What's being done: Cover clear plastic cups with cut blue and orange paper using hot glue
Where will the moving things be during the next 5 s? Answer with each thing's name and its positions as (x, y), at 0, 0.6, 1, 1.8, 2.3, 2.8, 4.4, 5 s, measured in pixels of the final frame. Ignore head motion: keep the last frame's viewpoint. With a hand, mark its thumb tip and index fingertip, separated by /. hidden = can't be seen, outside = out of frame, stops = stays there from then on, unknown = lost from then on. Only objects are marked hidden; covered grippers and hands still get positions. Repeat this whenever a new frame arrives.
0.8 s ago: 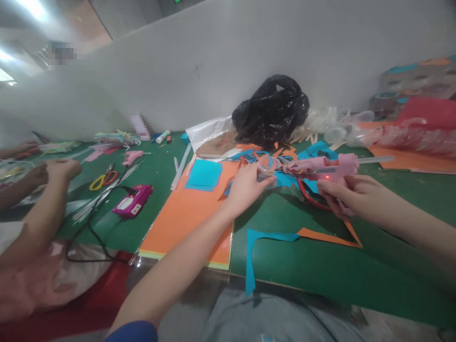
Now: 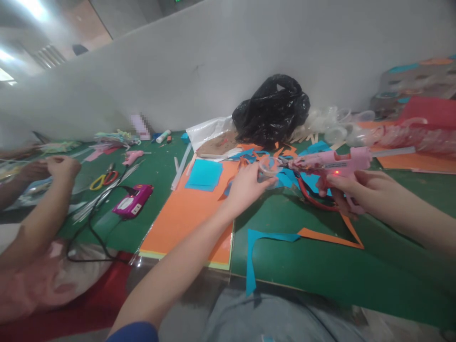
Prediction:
pink hot glue gun: (343, 164) (320, 156) (305, 155) (304, 157) (304, 157) (305, 157) (371, 181) (370, 184)
cut blue paper piece: (312, 183) (312, 183) (312, 183) (312, 183) (312, 183) (312, 183) (312, 183) (327, 166)
left hand: (275, 179)/(267, 175) (275, 185)/(267, 179) (275, 184)/(267, 180) (275, 184)/(267, 180) (275, 184)/(267, 181) (275, 184)/(267, 181) (269, 189)/(260, 182) (253, 194)/(248, 193)
right hand: (322, 175)/(338, 205) (305, 167)/(320, 190) (290, 166)/(319, 190) (289, 168)/(322, 194) (288, 169)/(321, 193) (289, 169)/(321, 194) (351, 201)/(349, 187) (350, 170)/(341, 170)

